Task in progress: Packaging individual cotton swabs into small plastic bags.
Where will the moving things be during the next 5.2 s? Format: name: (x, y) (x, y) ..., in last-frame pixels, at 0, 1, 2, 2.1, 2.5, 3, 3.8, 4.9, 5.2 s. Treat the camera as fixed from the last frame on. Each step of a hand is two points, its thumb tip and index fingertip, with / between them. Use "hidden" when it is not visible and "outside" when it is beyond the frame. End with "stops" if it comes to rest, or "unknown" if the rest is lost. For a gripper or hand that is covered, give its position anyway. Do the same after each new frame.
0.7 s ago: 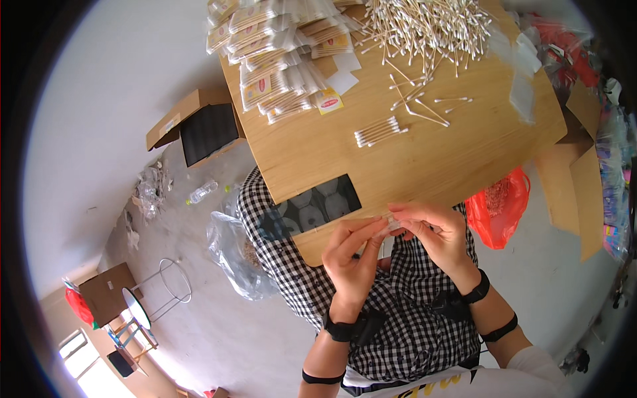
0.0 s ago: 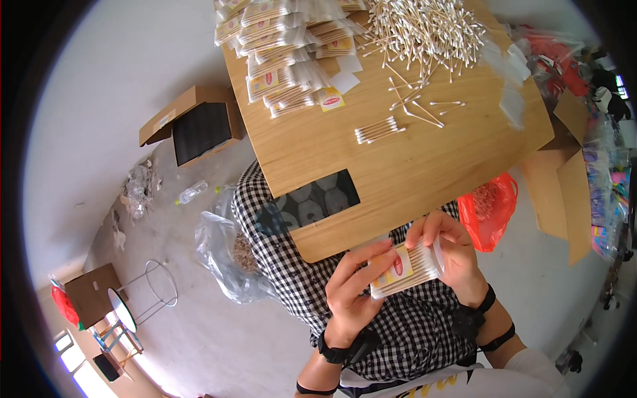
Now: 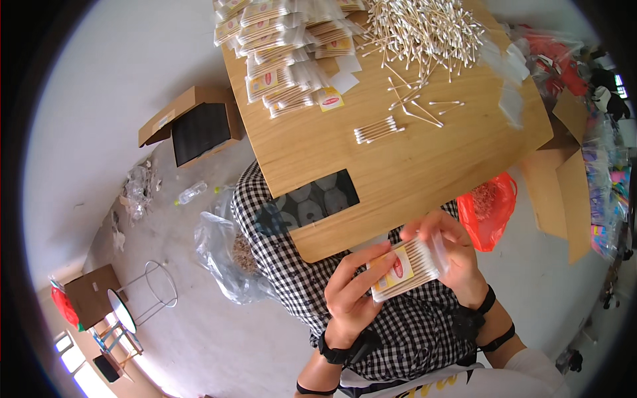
small clear bag of cotton swabs: (407, 268) (412, 280) (413, 284) (409, 281) (389, 283) (393, 285) (391, 288) (386, 243) (383, 237)
left hand: (389, 276)/(391, 255) (379, 287)/(374, 274) (376, 296)/(369, 293) (377, 299)/(370, 295) (365, 285)/(355, 276) (359, 268)/(364, 259) (368, 265)/(372, 261) (351, 241)/(334, 210) (376, 273)/(350, 239)
right hand: (444, 236)/(422, 235) (407, 295)/(412, 249) (414, 298)/(427, 244) (415, 291)/(426, 242) (391, 320)/(394, 252) (394, 319)/(418, 239) (392, 315)/(413, 240) (389, 235)/(392, 210) (393, 228)/(398, 202)

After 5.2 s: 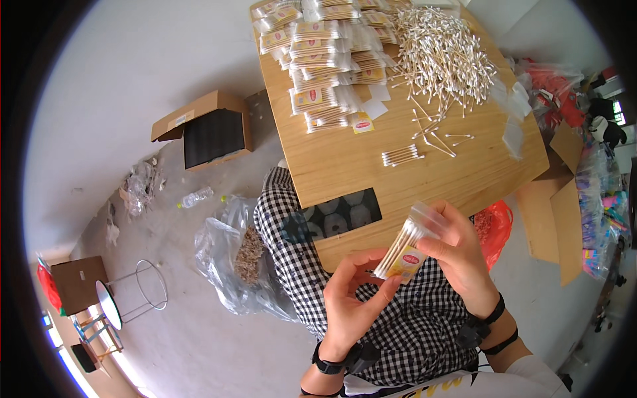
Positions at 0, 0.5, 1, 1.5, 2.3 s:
small clear bag of cotton swabs: (409, 247) (406, 245) (410, 234) (408, 236) (404, 235)
left hand: (400, 280)/(378, 249) (385, 260)/(377, 238) (394, 237)/(394, 225) (387, 243)/(389, 232) (390, 251)/(390, 242)
right hand: (420, 238)/(422, 218) (426, 247)/(427, 238) (409, 234)/(412, 230) (410, 237)/(411, 233) (414, 243)/(414, 238)

